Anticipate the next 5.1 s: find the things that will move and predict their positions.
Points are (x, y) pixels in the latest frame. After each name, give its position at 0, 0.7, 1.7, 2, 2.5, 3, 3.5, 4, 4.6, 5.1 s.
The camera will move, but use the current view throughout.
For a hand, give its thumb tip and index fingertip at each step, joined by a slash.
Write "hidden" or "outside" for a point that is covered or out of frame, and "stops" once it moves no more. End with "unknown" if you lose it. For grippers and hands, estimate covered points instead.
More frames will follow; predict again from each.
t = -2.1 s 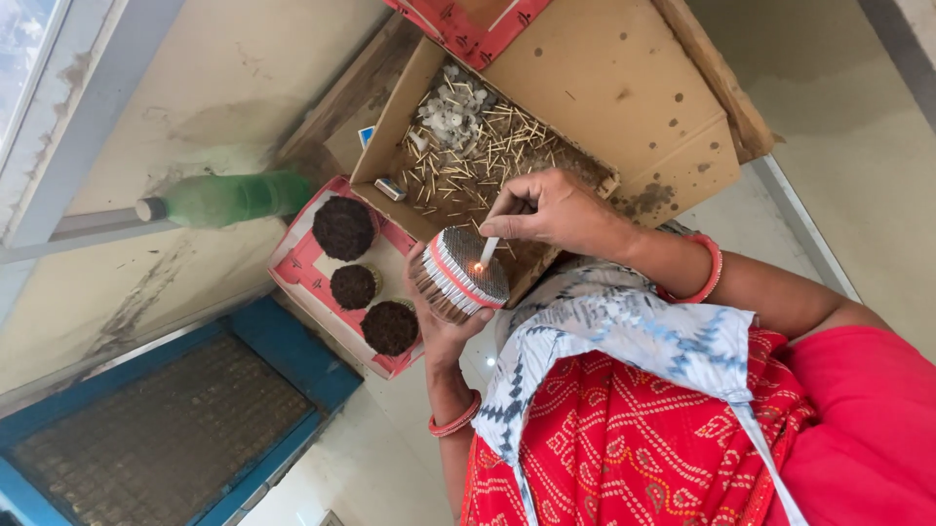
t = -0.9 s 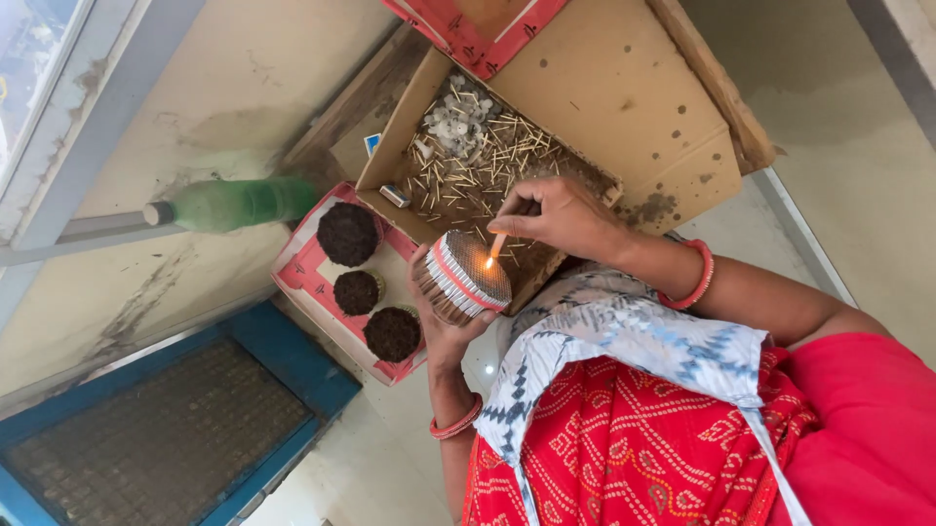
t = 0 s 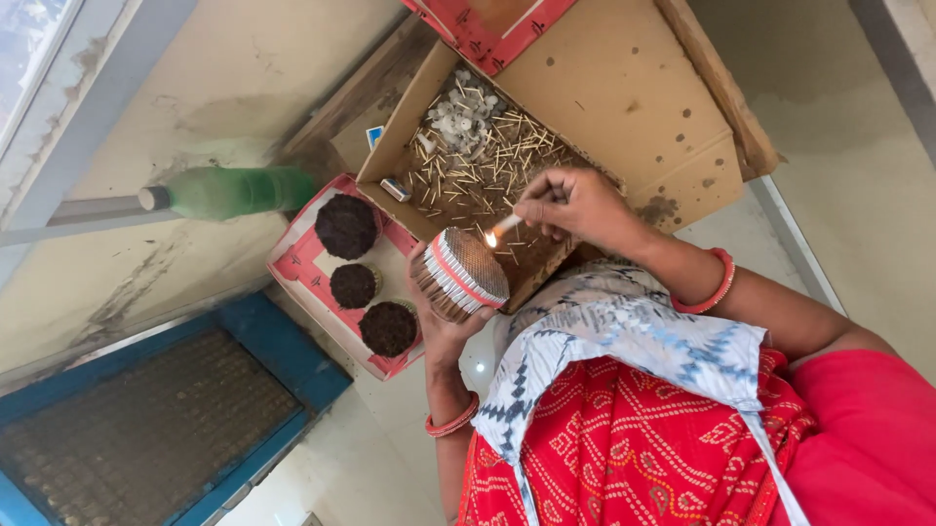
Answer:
bundle of white tubes with a pink band: (459, 275) (490, 279) (523, 287) (516, 287) (514, 288) (493, 281) (513, 292) (465, 290) (474, 305) (467, 304)
thin white candle: (506, 225) (483, 215) (481, 183) (476, 207) (468, 182) (469, 219) (463, 165) (504, 201) (497, 177) (500, 258)
left hand: (496, 309)/(421, 247) (533, 311)/(455, 248) (563, 319)/(488, 251) (557, 314)/(484, 249) (554, 321)/(478, 255) (535, 307)/(463, 247) (547, 323)/(484, 259) (505, 317)/(431, 263) (516, 339)/(436, 279) (511, 334)/(430, 276)
right hand: (520, 219)/(522, 220) (490, 217)/(499, 202) (490, 198)/(496, 182) (487, 217)/(492, 201) (477, 192)/(481, 181) (481, 219)/(481, 209) (474, 169)/(478, 156) (522, 206)/(519, 195) (504, 177)/(507, 166) (506, 242)/(499, 236)

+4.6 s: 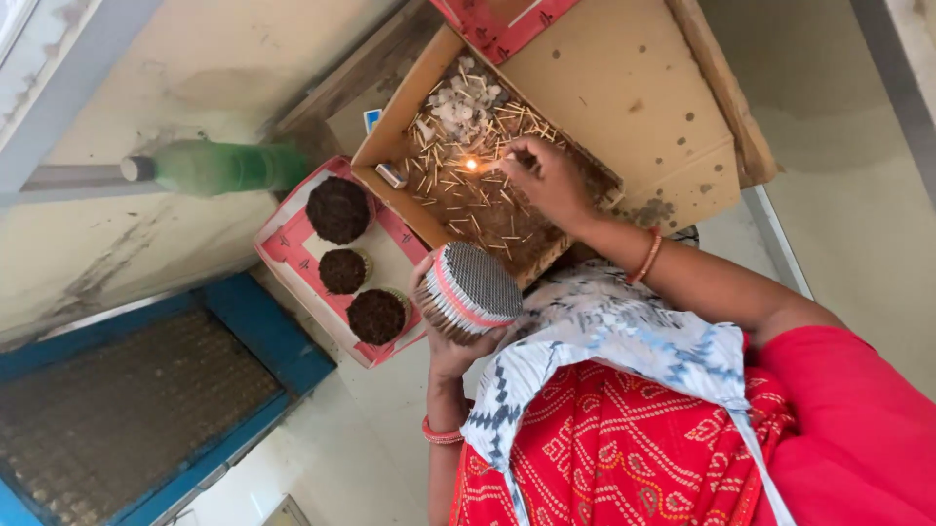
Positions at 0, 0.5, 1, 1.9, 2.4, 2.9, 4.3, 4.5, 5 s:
bundle of white tubes with a pink band: (468, 292) (459, 292) (453, 295) (461, 336) (456, 289) (460, 292) (415, 301) (413, 296) (412, 294)
thin white candle: (497, 164) (494, 247) (504, 264) hidden hidden (491, 215) (423, 236) (429, 248) (424, 232)
left hand: (508, 328)/(430, 264) (504, 323)/(424, 261) (498, 324)/(417, 265) (505, 343)/(419, 329) (496, 300)/(423, 286) (487, 311)/(421, 282) (459, 332)/(388, 267) (455, 329)/(382, 267) (451, 329)/(382, 262)
right hand: (505, 164)/(507, 153) (504, 230)/(497, 224) (515, 247)/(507, 240) unknown

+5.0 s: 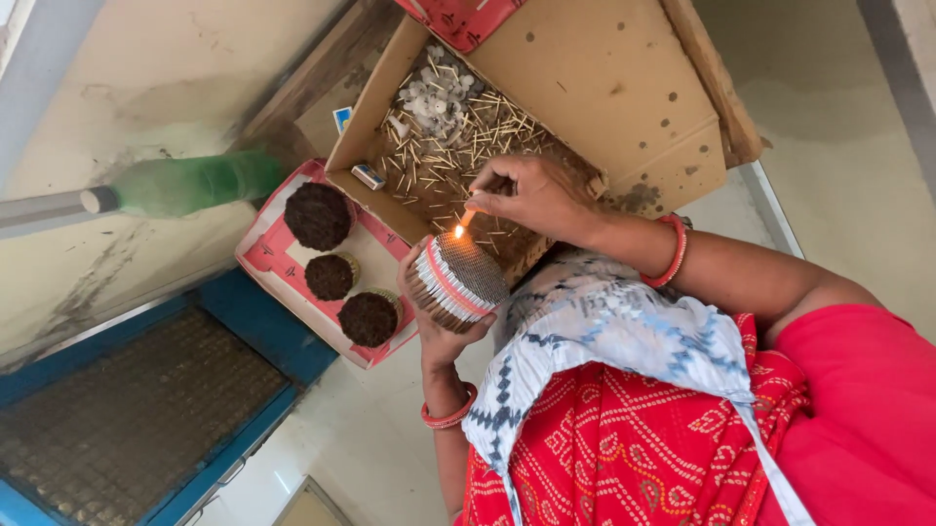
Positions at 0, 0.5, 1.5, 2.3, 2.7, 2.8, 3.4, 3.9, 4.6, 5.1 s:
bundle of white tubes with a pink band: (455, 282) (451, 280) (396, 298) (378, 268) stops
thin white candle: (468, 216) (479, 237) (547, 193) (540, 181) (522, 171) (524, 176) (531, 167) (540, 125) stops
matchbox with blue and yellow faces: (367, 175) (367, 175) (367, 175) (367, 175) (367, 175) (367, 175) (416, 219) (467, 264) (482, 285) (487, 278)
left hand: (496, 314)/(416, 250) (493, 310)/(411, 250) (369, 330)/(381, 286) (416, 305)/(425, 287) (401, 250)/(389, 236) (385, 215)/(371, 194) (379, 182)/(371, 173) (475, 290)/(420, 276) (449, 300)/(458, 268) (507, 262)/(489, 255)
right hand: (472, 210)/(479, 197) (481, 231)/(487, 216) (545, 193)/(534, 188) (532, 198)/(529, 182) (527, 178)/(516, 172) (531, 180)/(519, 173) (532, 184)/(530, 165) (470, 267)/(453, 245) (475, 288)/(468, 276) (499, 315)/(480, 314)

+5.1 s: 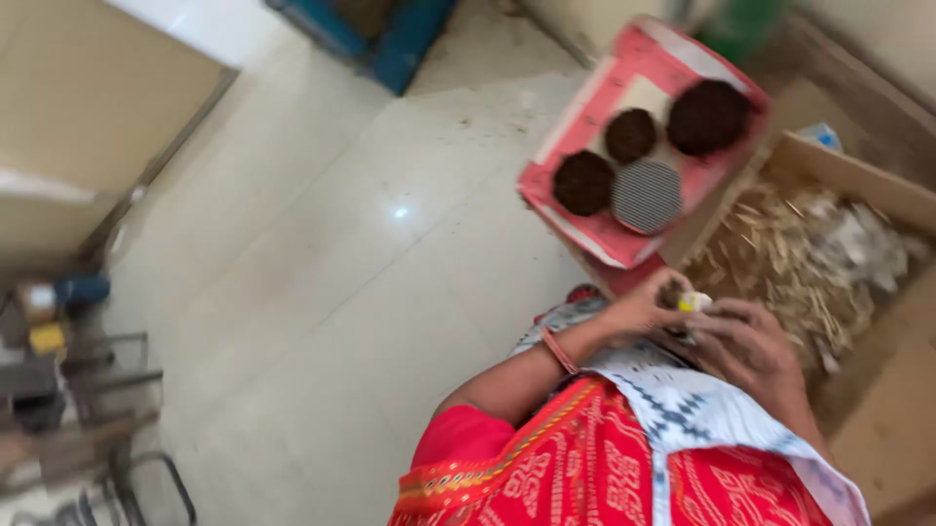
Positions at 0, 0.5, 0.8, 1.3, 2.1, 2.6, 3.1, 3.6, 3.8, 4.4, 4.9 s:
matchbox with blue and yellow faces: (693, 302) (642, 260) (646, 252) (663, 258) (688, 274) (741, 259) (732, 239) (726, 233) (725, 234) (728, 237) (730, 269)
wooden matchstick: hidden hidden hidden hidden hidden (804, 268) (920, 251) (922, 250) (925, 245) outside hidden
left hand: (697, 315)/(695, 290) (651, 274)/(658, 258) (651, 265)/(660, 254) (666, 273)/(675, 262) (697, 300)/(704, 259) (738, 270)/(754, 249) (732, 245)/(744, 231) (725, 237)/(736, 227) (724, 237)/(735, 227) (725, 243)/(738, 230) (727, 282)/(743, 259)
right hand: (703, 342)/(702, 321) (664, 315)/(636, 292) (674, 307)/(636, 289) (682, 321)/(642, 295) (755, 299)/(752, 283) (819, 289)/(833, 273) (925, 268)/(926, 265) (928, 262)/(926, 266) (928, 257)/(927, 261) outside (890, 252)/(896, 249)

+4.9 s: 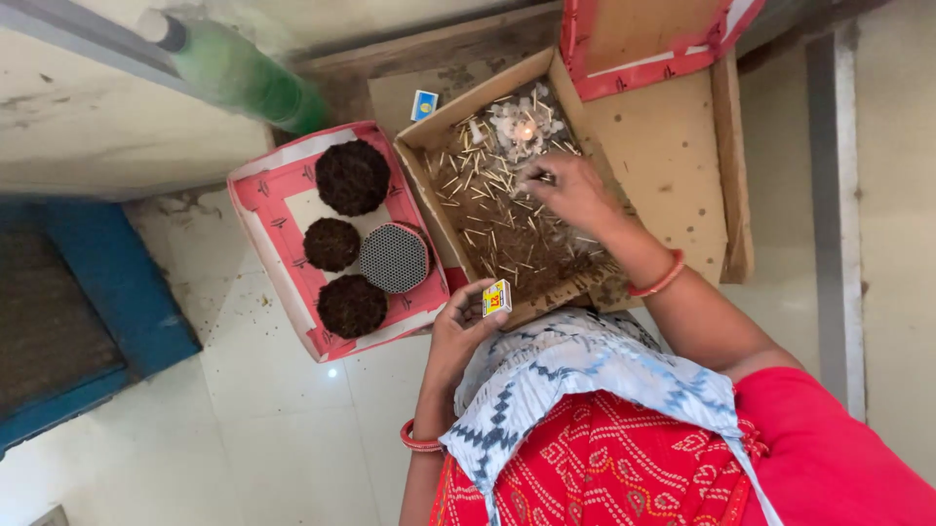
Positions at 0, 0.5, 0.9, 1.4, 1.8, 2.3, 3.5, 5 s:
bundle of white tubes with a pink band: (395, 257) (395, 257) (395, 257) (395, 257) (395, 257) (395, 257) (403, 279) (493, 304)
thin white candle: hidden hidden (561, 190) (541, 159) (533, 154) (533, 153) (576, 202) (544, 283)
matchbox with blue and yellow faces: (496, 298) (462, 181) (440, 186) stops
left hand: (502, 319)/(491, 285) (473, 202)/(452, 161) (405, 278)/(389, 261) (423, 332)/(412, 318) (421, 327)/(410, 313) (429, 319)/(373, 300) (380, 318)/(390, 269) (529, 347)/(458, 271)
right hand: (527, 188)/(526, 180) (587, 206)/(584, 199) (559, 201)/(562, 182) (540, 176)/(537, 152) (534, 164)/(538, 158) (535, 161)/(539, 155) (594, 209)/(586, 194) (559, 274)/(545, 264)

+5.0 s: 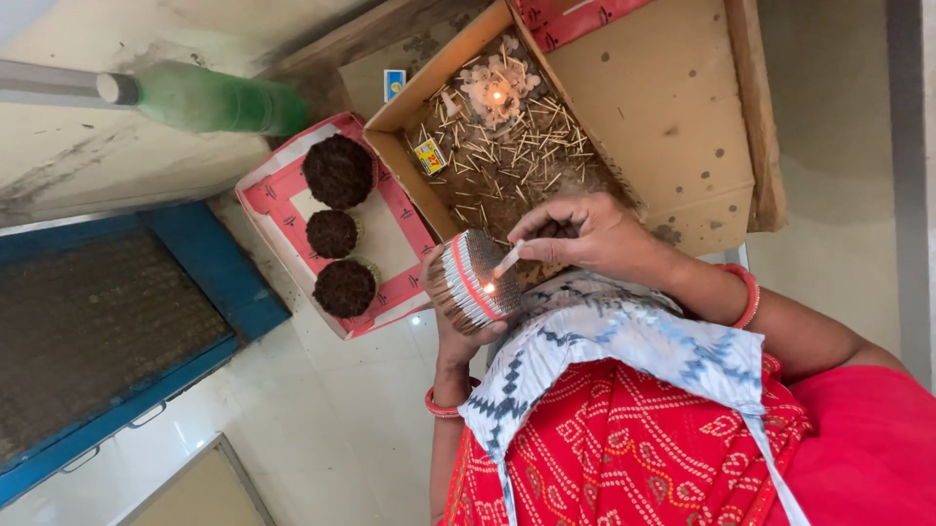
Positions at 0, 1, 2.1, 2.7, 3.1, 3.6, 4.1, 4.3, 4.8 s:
bundle of white tubes with a pink band: (472, 281) (469, 275) (465, 270) (459, 269) (458, 268) (456, 268) (457, 271) stops
thin white candle: (507, 262) (504, 228) (510, 221) (514, 247) (511, 246) (516, 264) (488, 229) (484, 204) (468, 217)
left hand: (507, 322)/(438, 249) (501, 319)/(430, 249) (496, 316)/(425, 246) stops
right hand: (526, 250)/(515, 239) (519, 222)/(517, 206) (518, 226)/(519, 205) (529, 241)/(528, 224) (527, 244)/(522, 231) (530, 250)/(524, 237) (507, 215)/(501, 204) (499, 201)/(497, 187) (485, 208)/(481, 193)

